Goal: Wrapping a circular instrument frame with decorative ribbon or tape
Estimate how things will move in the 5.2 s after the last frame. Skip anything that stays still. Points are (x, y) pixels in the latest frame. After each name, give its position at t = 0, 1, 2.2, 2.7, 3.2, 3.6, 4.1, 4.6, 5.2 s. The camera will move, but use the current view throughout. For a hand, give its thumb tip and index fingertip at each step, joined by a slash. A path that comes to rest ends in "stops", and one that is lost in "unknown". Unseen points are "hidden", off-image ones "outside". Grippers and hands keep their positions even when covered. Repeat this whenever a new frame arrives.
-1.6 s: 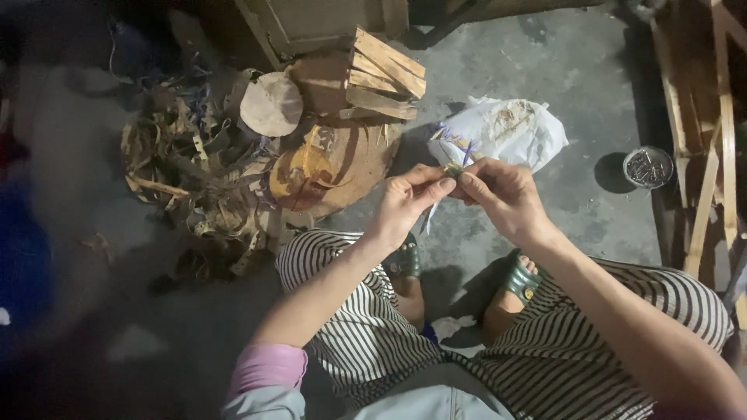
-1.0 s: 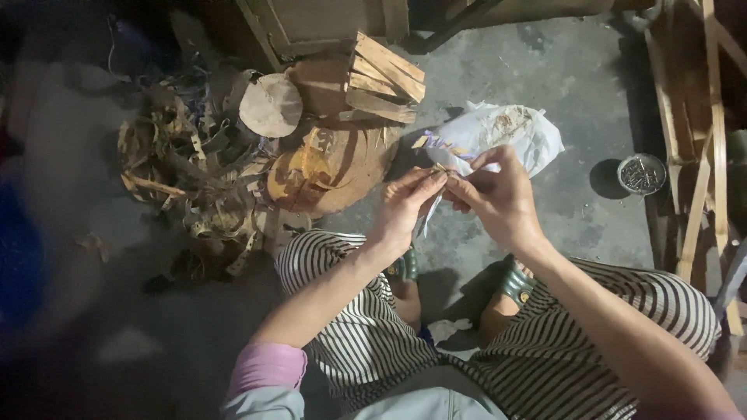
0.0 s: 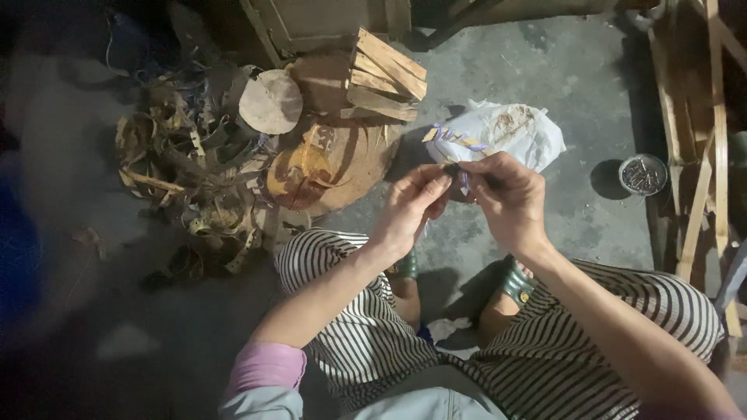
bamboo hoop wrapped with purple ribbon: (452, 163) (447, 165) (455, 194) (444, 187) (473, 191) (477, 183) (465, 191) (453, 201) (468, 203)
left hand: (445, 180)/(448, 175) (446, 181)/(449, 178) (449, 185)/(444, 192) (443, 178)/(438, 179) (460, 173)/(463, 170) (465, 191)/(472, 195) (459, 176)/(465, 174) (458, 189)/(461, 191) (445, 154)/(455, 142)
right hand: (469, 177)/(467, 169) (461, 176)/(468, 171) (466, 207)/(464, 201) (465, 194)/(458, 194) (480, 173)/(485, 171) (492, 169)/(498, 166) (480, 182)/(479, 177) (480, 209)/(474, 201) (484, 189)/(489, 187)

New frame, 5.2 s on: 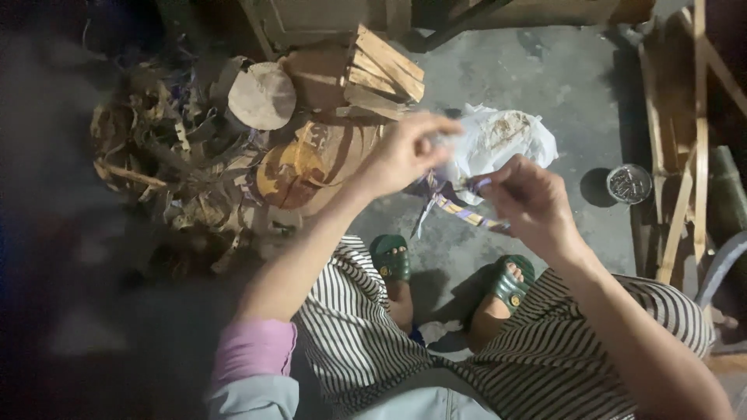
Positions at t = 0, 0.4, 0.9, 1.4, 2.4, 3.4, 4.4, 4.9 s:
bamboo hoop wrapped with purple ribbon: (469, 205) (482, 201) (479, 204) (464, 219) (470, 218) (488, 223) (474, 208) (473, 207)
left hand: (449, 156)/(460, 144) (475, 200)/(469, 176) (473, 184)/(465, 183) (459, 198)/(463, 194) (453, 182)/(456, 180) (439, 138)/(446, 116) (471, 191)/(459, 219) (470, 203)/(471, 211)
right hand: (486, 192)/(491, 190) (503, 167)/(509, 172) (487, 190)/(490, 187) (484, 218)/(479, 211) (485, 198)/(483, 199) (503, 181)/(507, 184) (487, 163)/(492, 171) (487, 162)/(496, 166)

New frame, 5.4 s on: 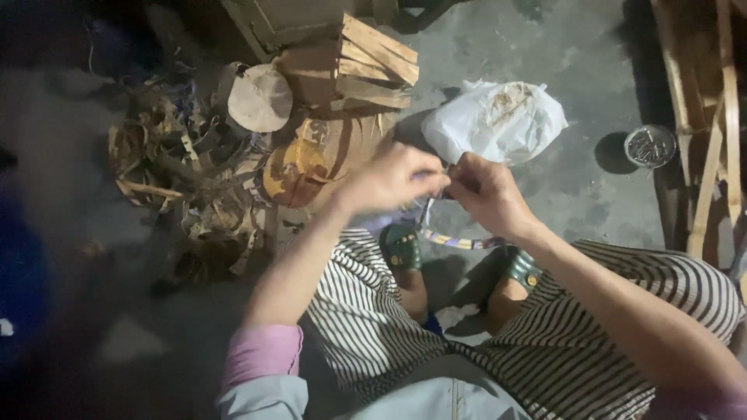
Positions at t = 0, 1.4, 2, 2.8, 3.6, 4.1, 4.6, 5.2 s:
bamboo hoop wrapped with purple ribbon: (458, 216) (458, 188) (465, 194) (449, 223) (457, 210) (449, 195) (455, 190) (454, 215)
left hand: (440, 182)/(437, 191) (489, 201)/(482, 170) (474, 210)/(488, 202) (451, 146)/(449, 146) (441, 148)/(440, 140) (470, 194)/(463, 166) (455, 182)/(471, 175) (456, 166)/(458, 164)
right hand: (450, 185)/(449, 182) (504, 129)/(511, 133) (478, 147)/(483, 151) (469, 187)/(471, 192) (486, 167)/(487, 170) (494, 138)/(497, 145) (493, 130)/(496, 138) (461, 157)/(465, 165)

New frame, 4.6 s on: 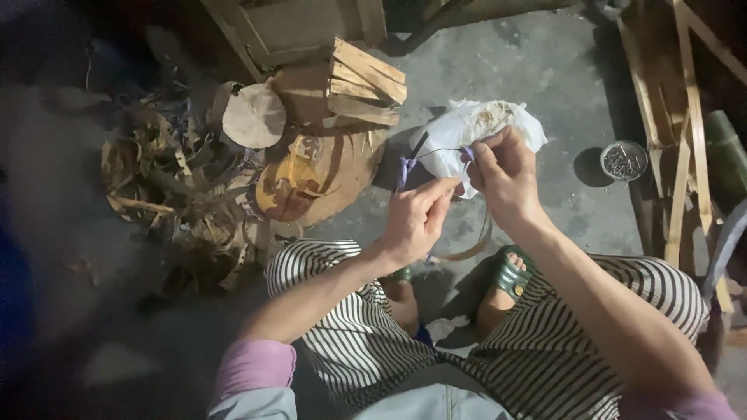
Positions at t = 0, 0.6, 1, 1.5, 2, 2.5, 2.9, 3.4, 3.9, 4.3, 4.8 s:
bamboo hoop wrapped with purple ribbon: (446, 198) (447, 223) (443, 221) (446, 222) (442, 253) (426, 231) (431, 199) (434, 177) (422, 208) (427, 207) (441, 188)
left hand: (446, 190)/(461, 183) (447, 175)/(448, 173) (443, 164)/(443, 163) (449, 166)/(449, 163) (449, 167)/(450, 166) (442, 181)/(430, 177) (437, 160)/(452, 161) (435, 174)/(438, 163) (432, 172)/(436, 167) (438, 172)/(438, 167) (436, 174)/(446, 161)
right hand: (481, 140)/(484, 148) (451, 167)/(456, 174) (446, 169)/(444, 175) (452, 165)/(454, 169) (442, 186)/(442, 192) (456, 163)/(457, 174) (457, 160)/(452, 162) (451, 164)/(441, 168) (440, 183)/(443, 173) (452, 172)/(457, 168) (455, 174)/(450, 177)

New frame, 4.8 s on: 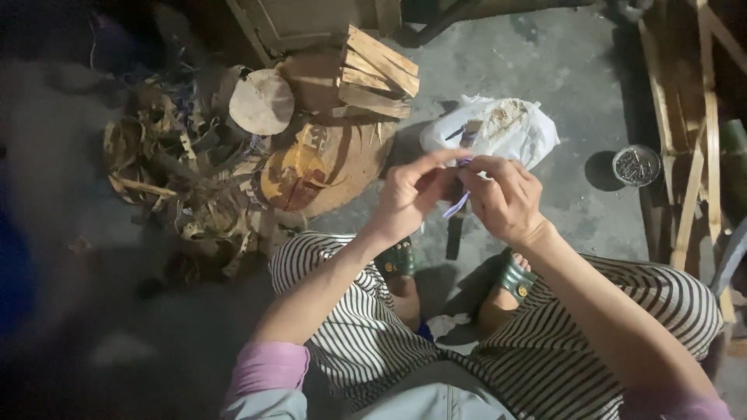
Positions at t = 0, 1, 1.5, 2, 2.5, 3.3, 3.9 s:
bamboo hoop wrapped with purple ribbon: (458, 187) (455, 194) (467, 191) (466, 181) (465, 188) (452, 187) (431, 130)
left hand: (453, 172)/(465, 159) (441, 175)/(442, 172) (449, 185)/(444, 192) (458, 180)/(435, 207) (458, 190)/(424, 207) (380, 137)/(382, 147) (334, 111)/(338, 125)
right hand: (473, 172)/(466, 176) (474, 163)/(473, 174) (498, 149)/(498, 156) (500, 137)/(480, 145) (503, 124)/(480, 140) (498, 148)/(496, 122) (561, 203)/(484, 167)

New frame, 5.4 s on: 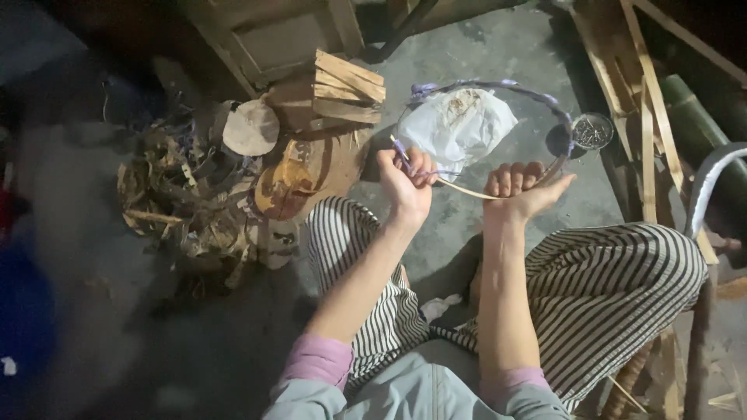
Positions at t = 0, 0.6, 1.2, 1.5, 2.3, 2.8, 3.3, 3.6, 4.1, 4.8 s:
bamboo hoop wrapped with purple ribbon: (483, 140) (448, 171) (421, 275) (417, 245) (435, 213) (437, 215) (436, 202) (436, 199) (433, 201) (428, 197)
left hand: (396, 145)/(404, 170) (362, 140)/(372, 156) (417, 187)/(398, 220) (424, 172)/(394, 197) (419, 171)/(403, 180) (421, 162)/(405, 172) (422, 150)/(408, 160) (420, 146)/(407, 156) (417, 143)/(404, 153) (411, 136)/(400, 153)
right hand: (579, 173)/(538, 187) (620, 215)/(576, 191) (488, 197)/(455, 245) (480, 172)/(483, 225) (436, 170)/(473, 196) (437, 163)/(471, 193) (440, 148)/(474, 185) (437, 145)/(471, 180) (434, 136)/(471, 172) (439, 124)/(464, 173)

